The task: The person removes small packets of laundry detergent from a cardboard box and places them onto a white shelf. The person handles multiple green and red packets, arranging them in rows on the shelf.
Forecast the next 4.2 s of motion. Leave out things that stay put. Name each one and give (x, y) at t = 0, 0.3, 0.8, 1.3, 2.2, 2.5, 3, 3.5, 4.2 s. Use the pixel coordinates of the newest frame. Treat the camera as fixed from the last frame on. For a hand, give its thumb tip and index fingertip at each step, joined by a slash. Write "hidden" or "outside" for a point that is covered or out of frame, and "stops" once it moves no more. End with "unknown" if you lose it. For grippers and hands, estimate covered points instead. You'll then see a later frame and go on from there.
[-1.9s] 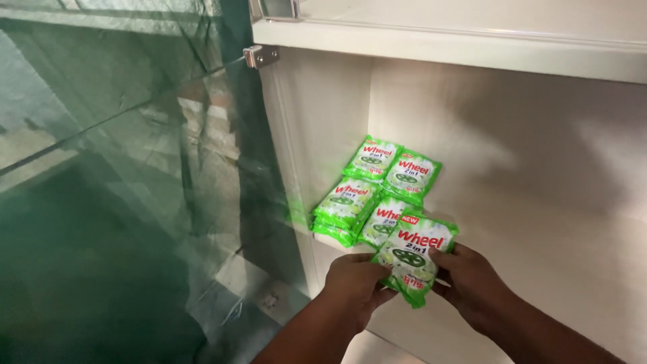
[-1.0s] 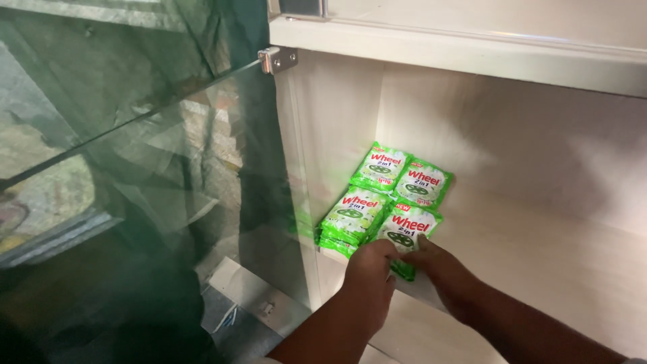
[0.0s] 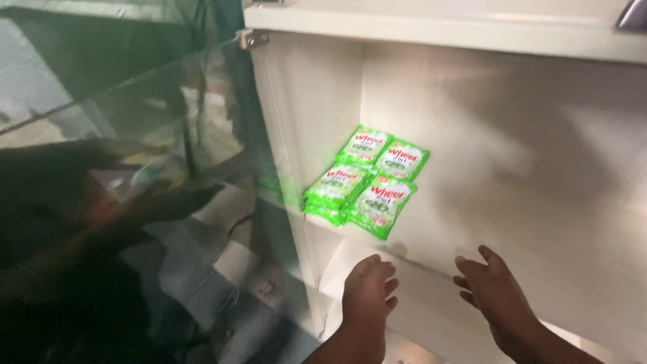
left hand: (388, 268)/(380, 258) (393, 318)/(384, 300) outside outside unknown
right hand: (459, 259)/(482, 252) (472, 293)/(492, 281) outside outside unknown

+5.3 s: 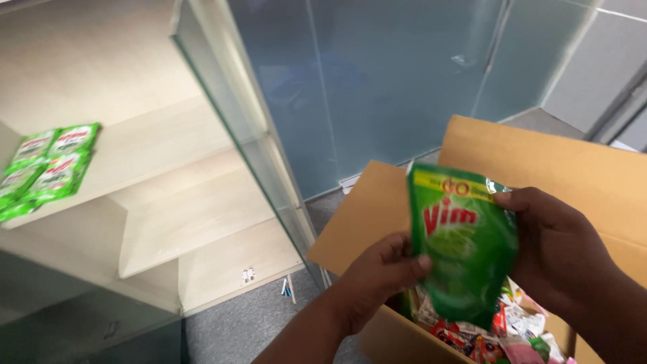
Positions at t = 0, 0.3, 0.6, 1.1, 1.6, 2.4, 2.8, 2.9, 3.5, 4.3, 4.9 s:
green Vim dishwash pouch: (461, 243) (391, 278) (281, 288) (117, 287) (45, 276) (77, 155) (87, 136) (87, 136) (77, 126) (143, 95) (176, 102)
left hand: (425, 259)/(436, 242) (375, 289)/(387, 280) (269, 308)/(287, 292) (102, 311)/(120, 296) (35, 308)/(55, 282) (72, 176)/(81, 166) (80, 150)/(89, 150) (83, 150)/(88, 154) (76, 140)/(78, 145) (136, 110)/(140, 113) (125, 125)/(127, 119)
right hand: (507, 198)/(473, 208) (431, 216)/(405, 228) (315, 256)/(300, 249) (153, 306)/(173, 274) (91, 287)/(118, 262) (101, 164)/(121, 156) (108, 144)/(120, 139) (106, 143)/(118, 137) (95, 129)/(105, 124) (161, 99)/(170, 97) (181, 122)/(199, 119)

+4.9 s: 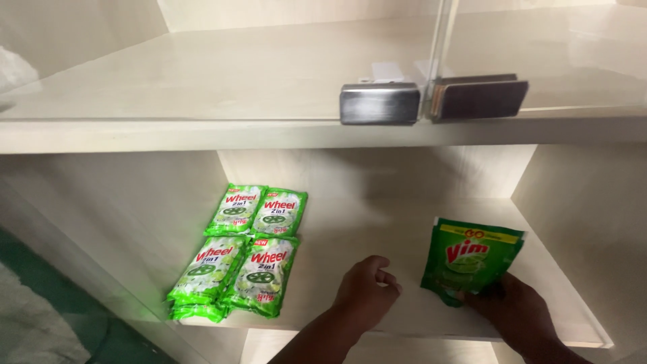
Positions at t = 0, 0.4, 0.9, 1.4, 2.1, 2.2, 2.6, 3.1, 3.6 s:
green Vim dishwash pouch: (468, 261) (525, 252) (587, 255) (591, 259) (579, 256) (579, 257) (580, 257) (556, 227) (533, 220)
left hand: (395, 290)/(385, 264) (401, 295)/(390, 273) (403, 295)/(394, 272) (408, 295)/(401, 275) (449, 306)/(443, 282) (453, 308)/(446, 284) (466, 326)/(456, 301) (435, 300)/(421, 279) (420, 286)/(406, 270)
right hand: (463, 294)/(480, 287) (506, 292)/(526, 296) (550, 289)/(591, 304) (545, 288)/(581, 311) (551, 294)/(562, 327) (550, 296)/(566, 327) (550, 294)/(571, 306) (547, 271)/(559, 274) (506, 259)/(563, 255)

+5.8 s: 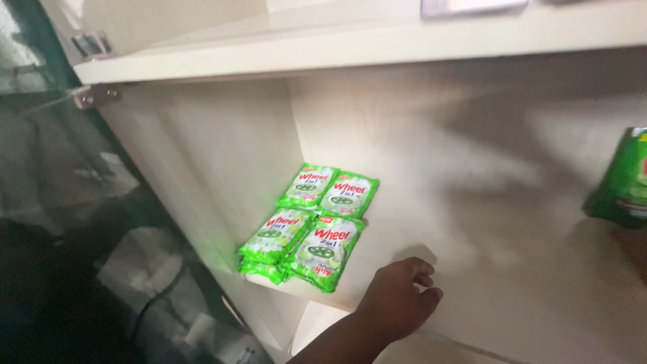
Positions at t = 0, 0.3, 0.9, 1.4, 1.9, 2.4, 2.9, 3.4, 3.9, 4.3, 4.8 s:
left hand: (438, 293)/(428, 273) (456, 307)/(448, 286) outside/(512, 341) outside unknown
right hand: (593, 253)/(641, 242) (601, 290)/outside outside outside unknown

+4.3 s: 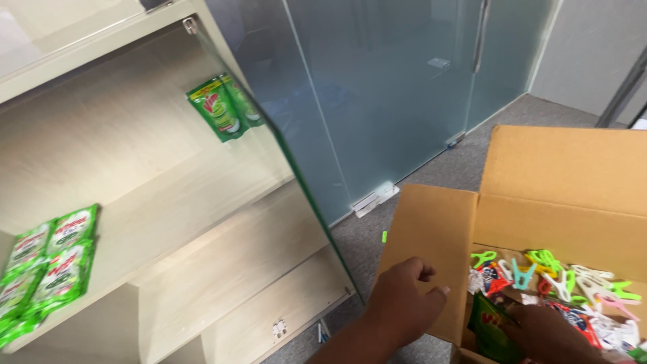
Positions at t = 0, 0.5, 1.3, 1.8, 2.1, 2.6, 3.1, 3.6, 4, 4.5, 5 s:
green Vim dishwash pouch: (493, 330) (574, 359) (474, 325) outside outside outside outside (174, 245) (175, 224) (148, 194) (150, 150)
left hand: (443, 293)/(429, 276) (503, 339)/(478, 264) outside/(467, 326) outside outside outside outside/(209, 354) (178, 259)/(204, 254) (174, 240)/(183, 253) (154, 209)/(163, 209) (164, 170)/(171, 172)
right hand: (500, 326)/(509, 323) (584, 327)/(573, 322) (480, 304)/(462, 287) outside/(415, 353) outside outside (232, 308)/(245, 314) (233, 238)/(241, 228) (237, 212)/(246, 212) (195, 195)/(220, 192) (173, 175)/(199, 143)

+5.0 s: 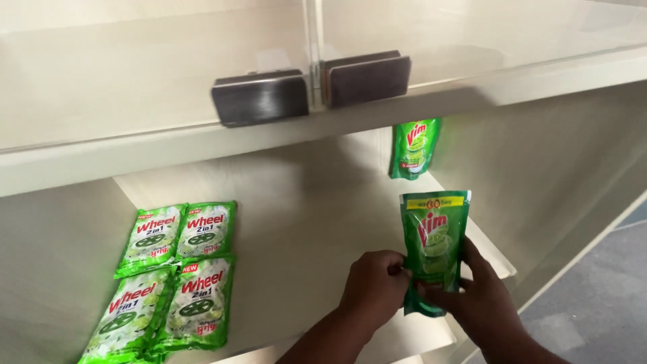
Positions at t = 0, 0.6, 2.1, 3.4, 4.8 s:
green Vim dishwash pouch: (434, 252) (442, 178) (455, 134) (441, 144) (441, 144)
left hand: (407, 273)/(410, 276) (427, 225)/(417, 197) (412, 221)/(405, 196) (426, 239)/(411, 213) outside
right hand: (419, 287)/(454, 237) (426, 210)/(465, 171) (438, 169)/(481, 151) (467, 197)/(470, 192) outside

